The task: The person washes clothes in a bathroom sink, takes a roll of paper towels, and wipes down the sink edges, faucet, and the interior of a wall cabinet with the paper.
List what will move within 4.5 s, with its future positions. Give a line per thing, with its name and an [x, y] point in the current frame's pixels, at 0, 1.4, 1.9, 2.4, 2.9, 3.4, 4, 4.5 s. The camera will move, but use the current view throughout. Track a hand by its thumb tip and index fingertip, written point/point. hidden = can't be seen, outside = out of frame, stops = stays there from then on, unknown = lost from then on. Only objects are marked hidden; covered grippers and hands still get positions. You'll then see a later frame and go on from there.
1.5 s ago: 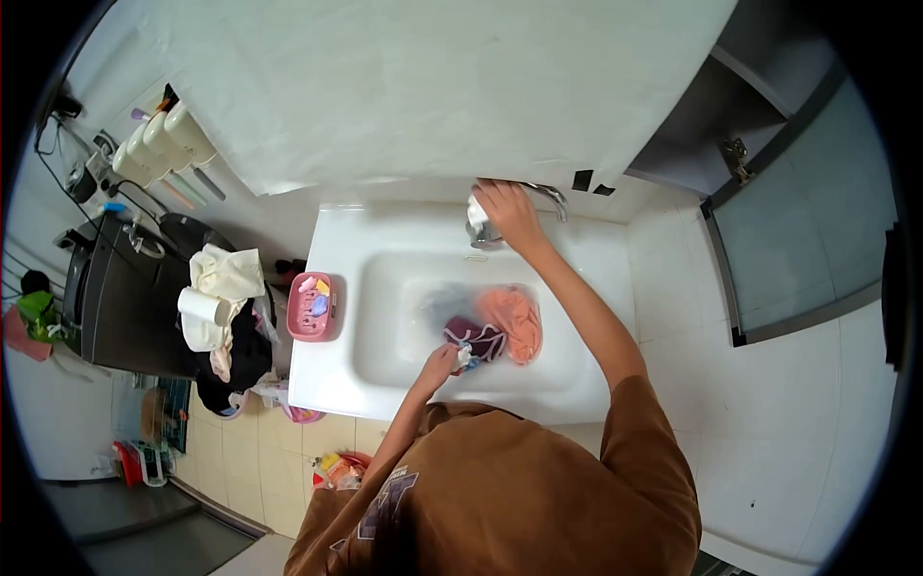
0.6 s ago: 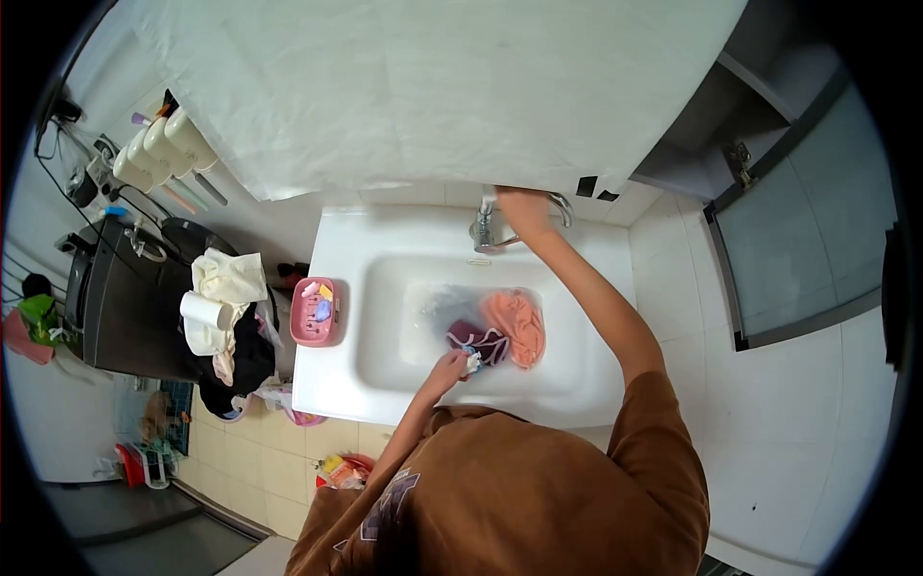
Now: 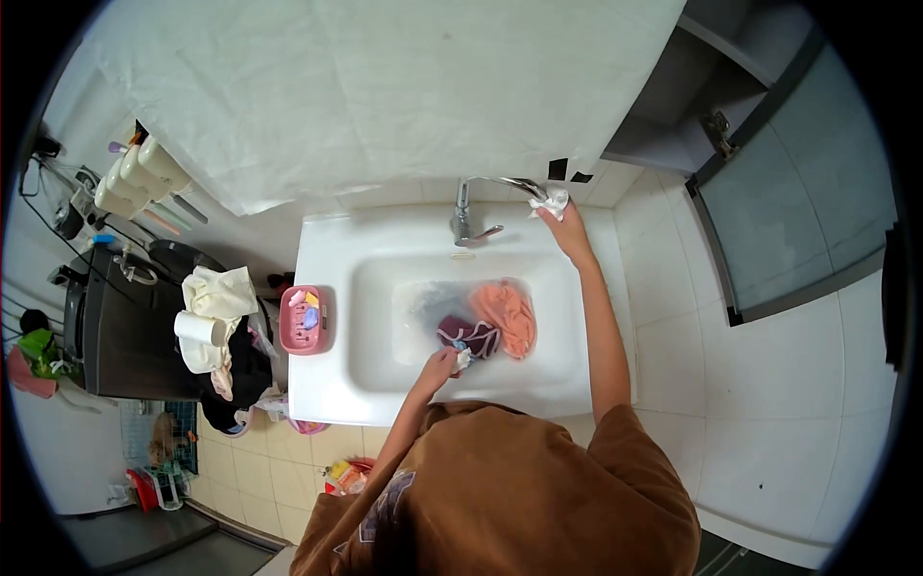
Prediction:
large white paper towel: [549, 204] [472, 195] [446, 240] [454, 196] [459, 233] [456, 239] [505, 219] [468, 244]
small crumpled paper wad: [461, 360] [443, 353] [447, 353] [448, 358] [462, 355] [455, 355] [459, 364] [462, 365]
left hand: [456, 350]/[464, 357] [434, 346]/[445, 349] [438, 344]/[449, 348] [440, 348]/[451, 352] [453, 346]/[462, 351] [446, 348]/[455, 352] [450, 353]/[460, 360] [454, 355]/[463, 361]
right hand: [539, 211]/[545, 193] [458, 210]/[465, 201] [447, 232]/[444, 224] [481, 171]/[483, 164] [466, 223]/[470, 222] [456, 244]/[464, 227] [506, 220]/[507, 219] [475, 244]/[472, 242]

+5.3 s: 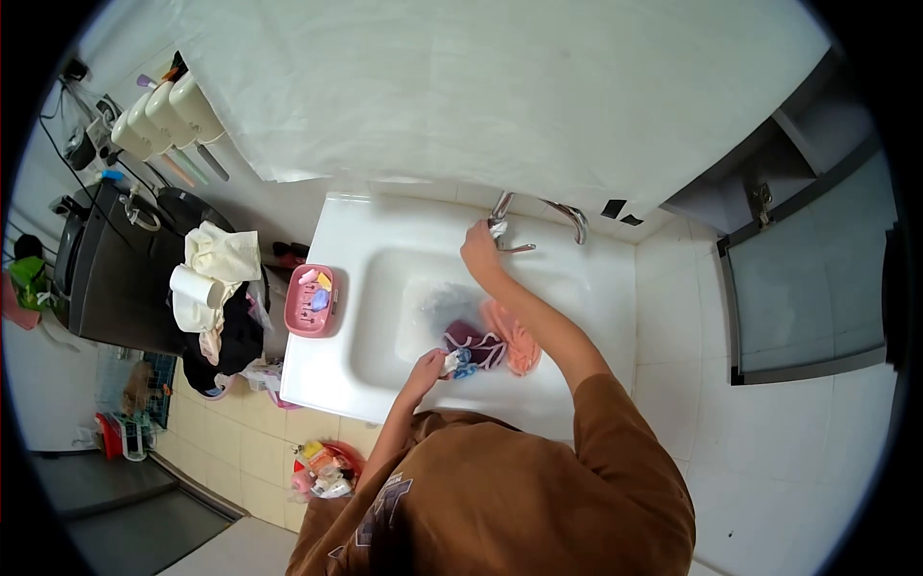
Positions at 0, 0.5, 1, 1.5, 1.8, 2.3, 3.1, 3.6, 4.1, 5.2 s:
large white paper towel: [496, 228] [479, 239] [522, 261] [485, 261] [441, 256] [454, 238] [539, 235] [543, 249] [594, 244] [522, 202]
small crumpled paper wad: [450, 363] [434, 363] [457, 370] [458, 374] [456, 374] [452, 373] [462, 375] [468, 372] [472, 374] [465, 378]
chrome swivel faucet spout: [551, 203] [551, 203] [551, 203] [551, 203] [551, 203] [551, 203] [551, 203] [551, 203] [557, 207] [504, 224]
left hand: [443, 353]/[453, 359] [425, 354]/[437, 360] [451, 358]/[459, 365] [452, 361]/[460, 370] [451, 363]/[458, 370] [446, 363]/[454, 369] [457, 363]/[463, 370] [461, 361]/[468, 367] [468, 360]/[474, 368] [458, 367]/[465, 376]
right hand: [476, 245]/[479, 236] [479, 272]/[479, 263] [530, 255]/[529, 249] [489, 253]/[489, 248] [444, 260]/[450, 252] [457, 255]/[457, 244] [532, 235]/[536, 229] [536, 253]/[542, 251] [592, 248]/[586, 248] [518, 181]/[516, 171]

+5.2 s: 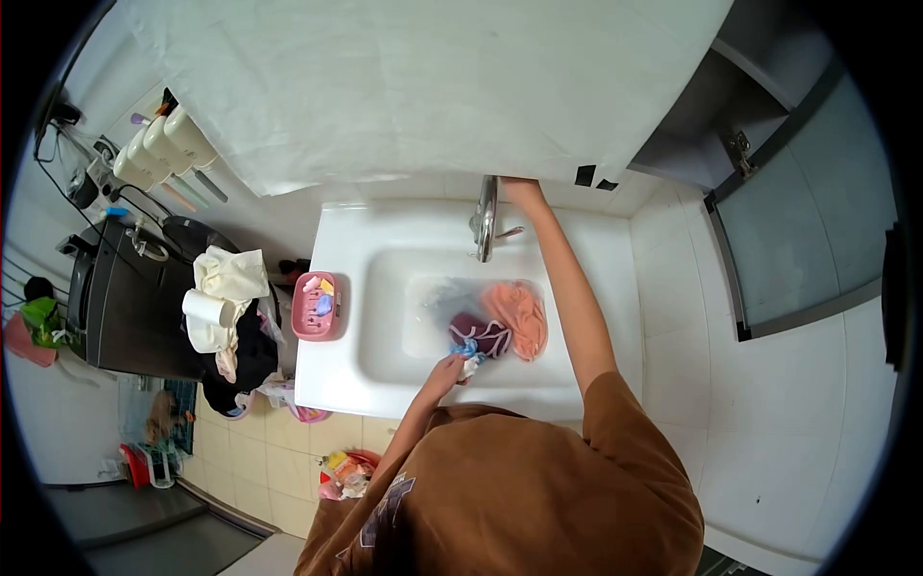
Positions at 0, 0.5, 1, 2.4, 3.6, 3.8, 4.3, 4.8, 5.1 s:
large white paper towel: [503, 187] [506, 204] [486, 242] [485, 205] [510, 189] [558, 198] [479, 228] [496, 251] [544, 298]
small crumpled paper wad: [470, 366] [467, 359] [478, 360] [455, 320] [476, 287] [480, 294] [470, 312] [472, 301] [501, 300]
chrome swivel faucet spout: [487, 209] [487, 209] [493, 202] [526, 182] [527, 180] [535, 182] stops
left hand: [462, 356]/[471, 364] [459, 348]/[469, 354] [471, 348]/[479, 356] [446, 318]/[454, 317] [473, 287]/[473, 279] [477, 294]/[472, 283] [470, 314]/[465, 304] [469, 301]/[469, 298] [490, 300]/[496, 297]
right hand: [497, 167]/[494, 159] [503, 183]/[497, 175] [491, 268]/[485, 253] [496, 189]/[501, 181] [513, 177]/[512, 174] [554, 186]/[556, 180] [491, 239]/[490, 232] [508, 258]/[509, 247] [553, 298]/[549, 282]

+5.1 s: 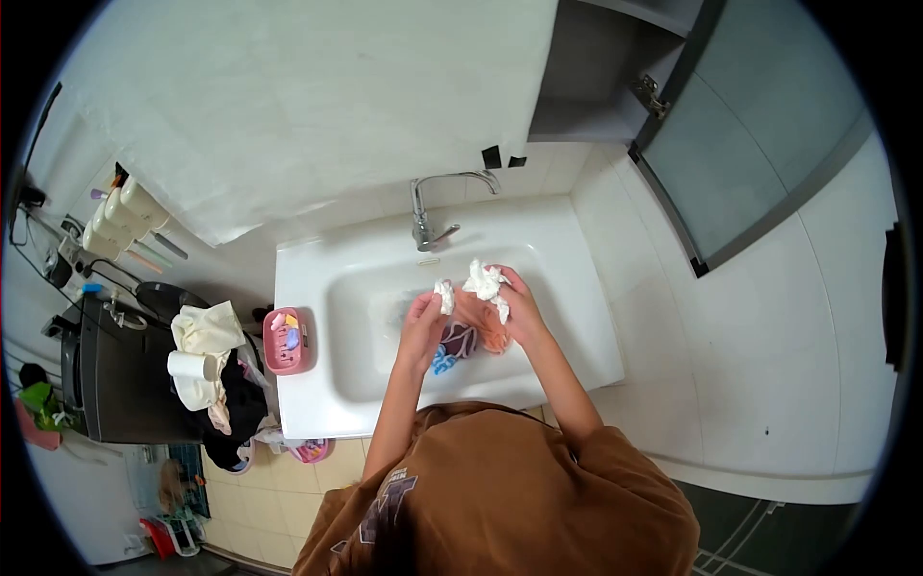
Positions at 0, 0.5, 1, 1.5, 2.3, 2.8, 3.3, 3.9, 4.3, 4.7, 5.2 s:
large white paper towel: [486, 284] [492, 310] [480, 323] [496, 309] [484, 316] [477, 316] [488, 323] [479, 332] [597, 215] [541, 99] [545, 99]
small crumpled paper wad: [444, 295] [472, 312] [458, 318] [444, 324] [439, 323] [415, 314] [444, 330] [427, 317] [454, 317] [523, 298] [583, 230]
left hand: [434, 297]/[440, 294] [467, 308]/[469, 301] [471, 312]/[489, 307] [467, 322]/[470, 320] [462, 316]/[460, 315] [440, 307]/[436, 309] [472, 338]/[469, 329] [454, 312]/[448, 311] [471, 310]/[475, 306] [539, 300]/[547, 290] [576, 231]/[596, 192]
right hand: [493, 282]/[488, 268] [508, 308]/[509, 294] [498, 309]/[505, 300] [506, 294]/[516, 287] [516, 307]/[518, 304] [524, 297]/[519, 296] [522, 291]/[511, 285] [504, 338]/[503, 323] [615, 223]/[615, 212] [518, 125]/[513, 110] [533, 120]/[532, 106]

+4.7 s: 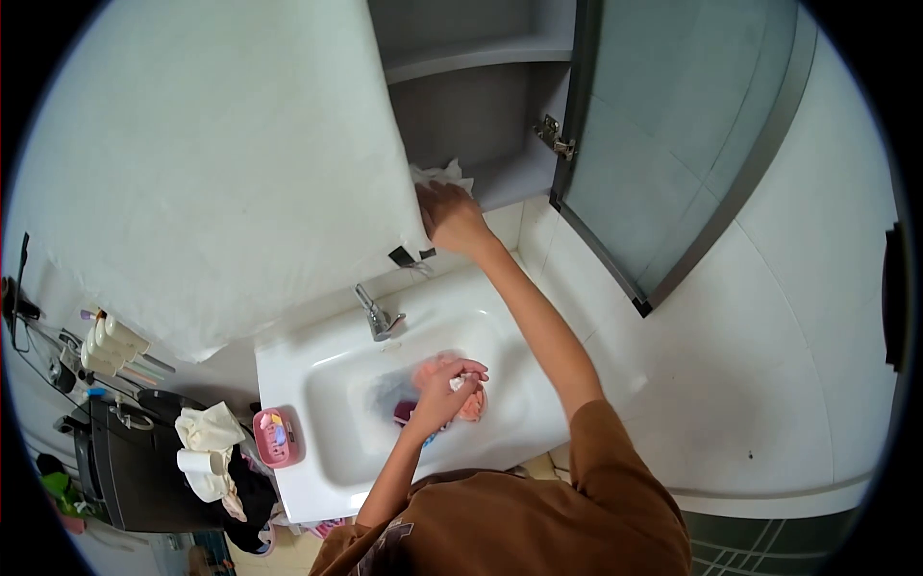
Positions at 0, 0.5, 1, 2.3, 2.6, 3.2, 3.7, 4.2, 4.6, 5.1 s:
large white paper towel: [443, 179] [448, 176] [468, 170] [514, 214] [517, 214] [569, 139] [531, 100] [541, 77] [536, 107] [516, 228]
small crumpled paper wad: [459, 383] [515, 306] [495, 337] hidden hidden hidden hidden hidden hidden [446, 290]
left hand: [474, 381]/[482, 370] [488, 314]/[498, 273] [467, 334]/[473, 300] [481, 236]/[477, 201] [477, 234]/[476, 201] [475, 242]/[476, 205] [477, 241]/[474, 208] [482, 236]/[470, 202] [481, 238]/[471, 201] [485, 265]/[488, 260]
right hand: [424, 213]/[418, 198] [440, 202]/[438, 186] [442, 196]/[439, 182] [511, 241]/[516, 212] [524, 218]/[532, 203] [543, 175]/[548, 139] [516, 129]/[521, 114] [528, 98]/[532, 75] [518, 133]/[525, 115] [533, 232]/[525, 207]

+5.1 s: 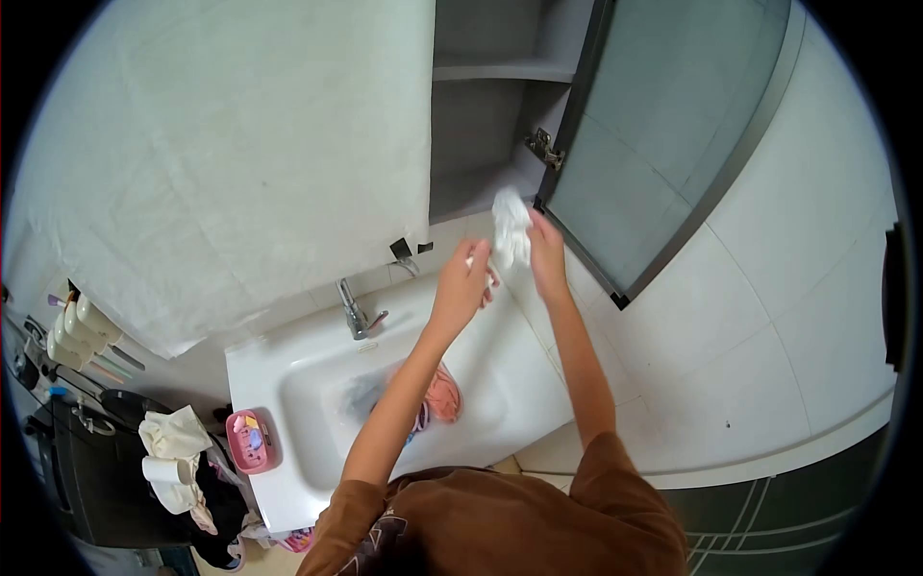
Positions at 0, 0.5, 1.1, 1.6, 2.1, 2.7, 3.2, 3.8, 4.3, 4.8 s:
large white paper towel: [511, 228] [495, 365] [467, 396] [465, 391] [466, 392] [373, 431] [303, 458] [511, 263] [455, 188] [498, 171]
small crumpled paper wad: [477, 269] hidden hidden hidden hidden [332, 456] [272, 476] [291, 484] stops
left hand: [490, 257]/[490, 254] [483, 357]/[479, 349] [447, 396]/[447, 370] [440, 394]/[441, 377] [437, 387]/[439, 379] [328, 459]/[324, 457] [283, 470]/[270, 461] [440, 328]/[452, 310] [451, 286]/[464, 264] [477, 225]/[475, 194]
right hand: [526, 231]/[518, 209] [501, 356]/[497, 344] [472, 381]/[474, 373] [476, 377]/[479, 371] [479, 375]/[482, 368] [372, 421]/[369, 415] [307, 441]/[302, 441] [522, 265]/[524, 258] [441, 216]/[436, 198] [482, 189]/[480, 172]

